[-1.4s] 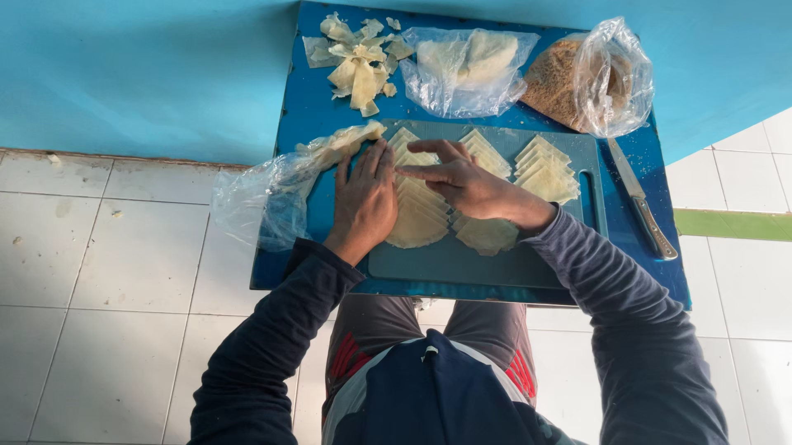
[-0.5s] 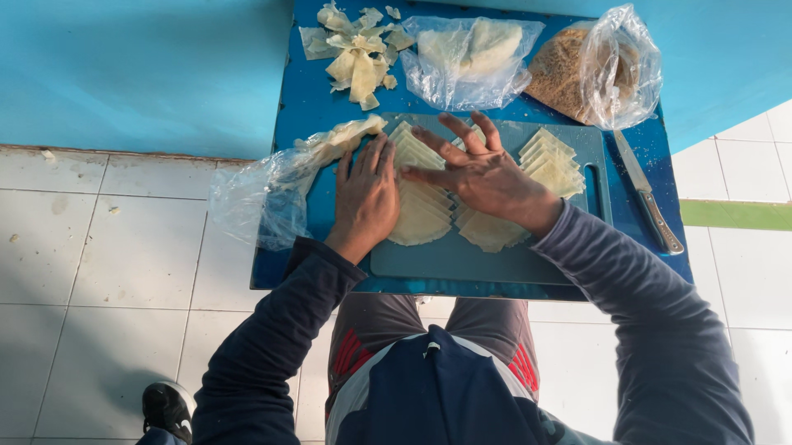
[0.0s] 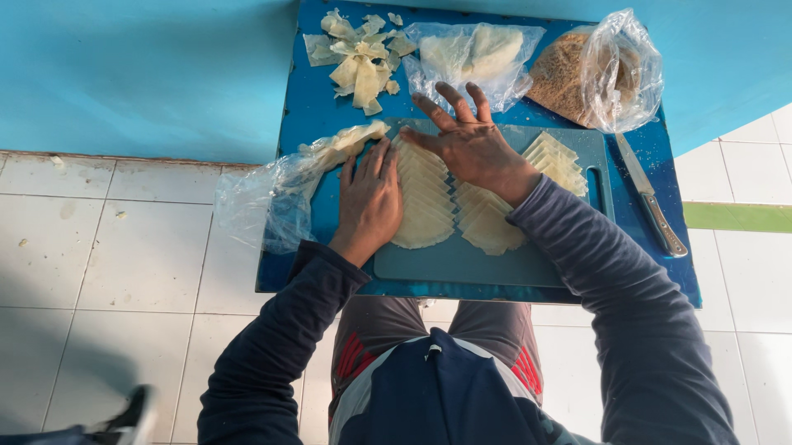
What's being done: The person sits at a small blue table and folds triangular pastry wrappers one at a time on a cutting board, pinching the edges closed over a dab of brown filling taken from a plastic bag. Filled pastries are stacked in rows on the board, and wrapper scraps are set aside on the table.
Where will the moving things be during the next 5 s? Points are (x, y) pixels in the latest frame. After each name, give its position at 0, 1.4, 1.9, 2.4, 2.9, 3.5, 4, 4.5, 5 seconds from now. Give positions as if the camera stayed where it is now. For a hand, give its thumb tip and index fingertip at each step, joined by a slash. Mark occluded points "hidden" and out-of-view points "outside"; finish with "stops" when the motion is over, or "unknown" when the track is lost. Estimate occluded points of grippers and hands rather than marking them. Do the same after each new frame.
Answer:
left hand: (395, 180)/(392, 149) (397, 179)/(392, 147) (394, 179)/(391, 148) (366, 138)/(356, 102) (363, 122)/(356, 111) (372, 121)/(363, 114) (369, 122)/(360, 116) (375, 122)/(373, 105) (373, 126)/(371, 114)
right hand: (448, 142)/(405, 134) (441, 136)/(414, 115) (440, 138)/(422, 123) (511, 151)/(479, 142) (439, 140)/(412, 122) (410, 127)/(397, 115) (412, 137)/(390, 122) (405, 132)/(392, 107) (391, 135)/(397, 123)

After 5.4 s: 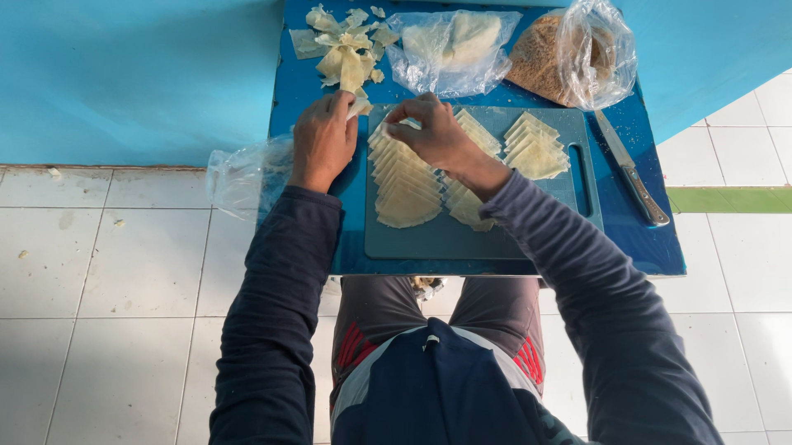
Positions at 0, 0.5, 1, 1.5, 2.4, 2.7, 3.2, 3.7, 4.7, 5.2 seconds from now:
left hand: (354, 116)/(349, 102) (385, 146)/(381, 125) (464, 223)/(460, 193) (463, 223)/(458, 197) (460, 204)/(454, 189) (458, 202)/(451, 191) (458, 202)/(449, 189) (461, 203)/(449, 181) (455, 206)/(446, 171) (456, 204)/(445, 170)
right hand: (386, 131)/(390, 122) (526, 191)/(490, 173) (496, 215)/(472, 183) (500, 206)/(465, 192) (506, 159)/(458, 158) (499, 149)/(457, 146) (505, 123)/(469, 109) (503, 179)/(458, 180) (493, 126)/(453, 116) (498, 116)/(473, 98)

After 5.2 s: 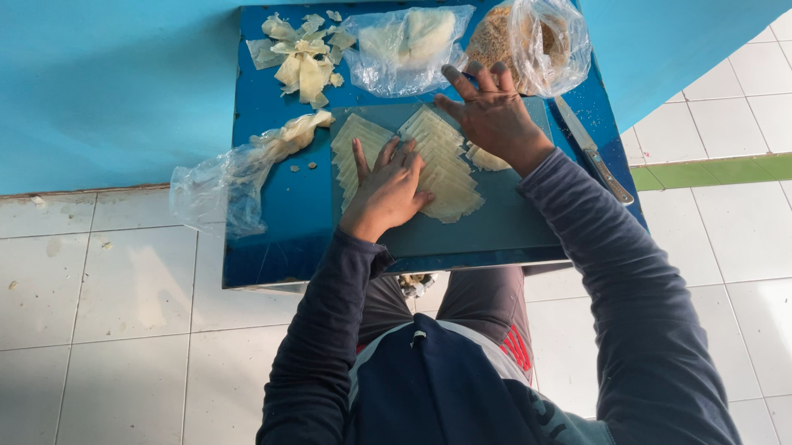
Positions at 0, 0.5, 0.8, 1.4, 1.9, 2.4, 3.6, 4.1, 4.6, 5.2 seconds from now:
left hand: (429, 200)/(416, 167) (392, 138)/(394, 122) (321, 131)/(313, 105) (329, 112)/(315, 103) (326, 118)/(319, 103) (318, 118)/(309, 107) (494, 193)/(478, 152) stops
right hand: (463, 110)/(436, 94) (499, 131)/(454, 123) (469, 137)/(426, 132) (358, 128)/(342, 109) (364, 122)/(347, 107) (373, 122)/(346, 101) (522, 147)/(495, 122) (521, 141)/(484, 139) (508, 123)/(475, 116) (523, 129)/(481, 133)

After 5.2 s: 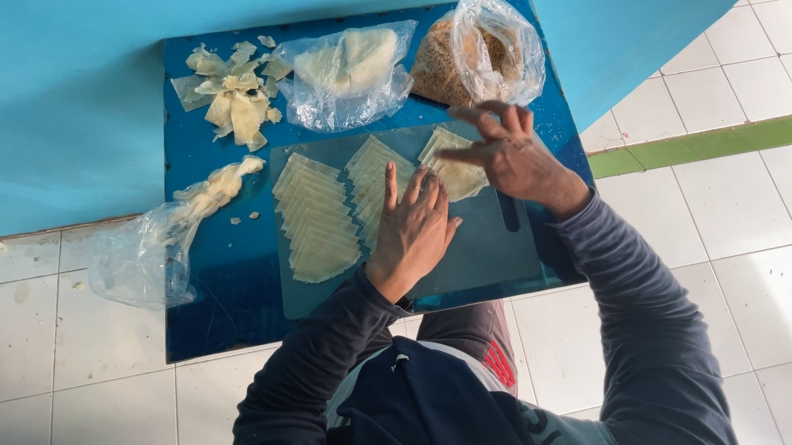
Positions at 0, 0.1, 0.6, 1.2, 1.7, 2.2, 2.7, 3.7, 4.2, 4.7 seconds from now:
thin triangular pastry wrapper: (324, 260) (324, 260) (324, 260) (324, 260) (324, 260) (324, 260) (324, 260) (334, 244) (418, 196) (374, 272)
left hand: (459, 220)/(439, 182) (458, 221)/(438, 183) (458, 219)/(437, 180) (464, 205)/(439, 180) (453, 190)/(443, 169) (381, 194)/(387, 173) (318, 273)/(296, 261) (309, 252)/(297, 232) (317, 261)/(307, 245) (352, 262)/(344, 248)
right hand: (483, 148)/(438, 156) (490, 167)/(437, 173) (489, 136)/(440, 140) (503, 118)/(469, 103) (493, 118)/(466, 98) (537, 87)/(528, 50) (405, 297)/(383, 278) (352, 247)/(346, 212) (427, 205)/(429, 176) (371, 297)/(369, 257)

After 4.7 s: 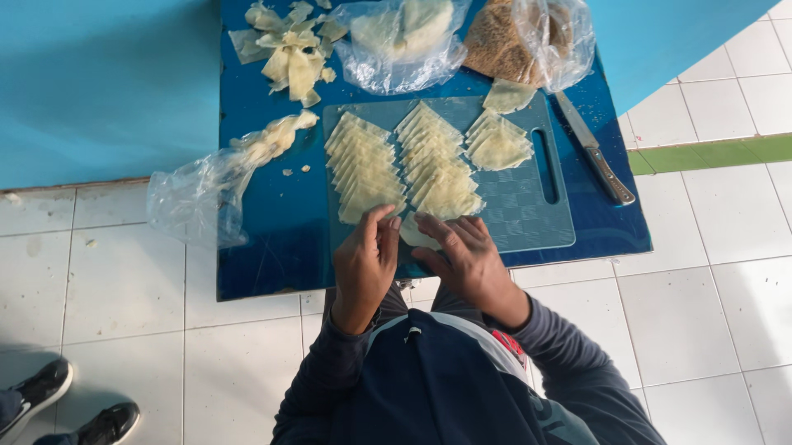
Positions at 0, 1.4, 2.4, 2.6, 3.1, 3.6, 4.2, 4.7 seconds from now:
torn strip of pastry wrapper: hidden hidden hidden hidden hidden hidden (294, 59) (397, 97)
left hand: (398, 220)/(391, 206) (409, 237)/(398, 220) (404, 244)/(393, 226) (400, 240)/(394, 225) (406, 237)/(398, 222) (281, 74)/(272, 76) (308, 64)/(294, 63) (390, 104)/(393, 100)
right hand: (414, 254)/(421, 213) (555, 77)/(565, 57) (561, 62)/(562, 47) (559, 62)/(563, 48) (566, 55)/(574, 34) (532, 66)/(532, 45) (523, 77)/(522, 62) (487, 130)/(421, 107)

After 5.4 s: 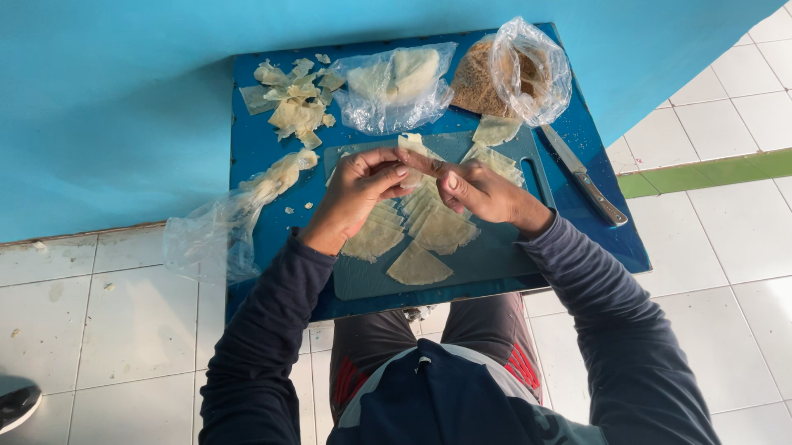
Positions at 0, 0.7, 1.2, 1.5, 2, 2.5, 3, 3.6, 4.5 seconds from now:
torn strip of pastry wrapper: (412, 158) (410, 164) (405, 158) (394, 151) (321, 91) (326, 102) (306, 116) (306, 116) hidden
small clear plastic spoon: hidden hidden hidden hidden hidden (542, 81) (539, 90) (543, 78) (458, 238)
left hand: (400, 168)/(408, 158) (397, 176)/(408, 167) (393, 172)/(404, 163) (380, 163)/(391, 150) (319, 102)/(324, 94) (331, 115)/(318, 100) (392, 269)/(376, 257) (400, 267)/(390, 265) (399, 275)/(391, 267)
right hand: (450, 175)/(420, 177) (428, 215)/(413, 151) (426, 201)/(416, 152) (431, 198)/(414, 158) (566, 76)/(570, 58) (552, 92)/(553, 78) (553, 94)/(548, 88) (567, 88)/(560, 83) (492, 239)/(482, 235)

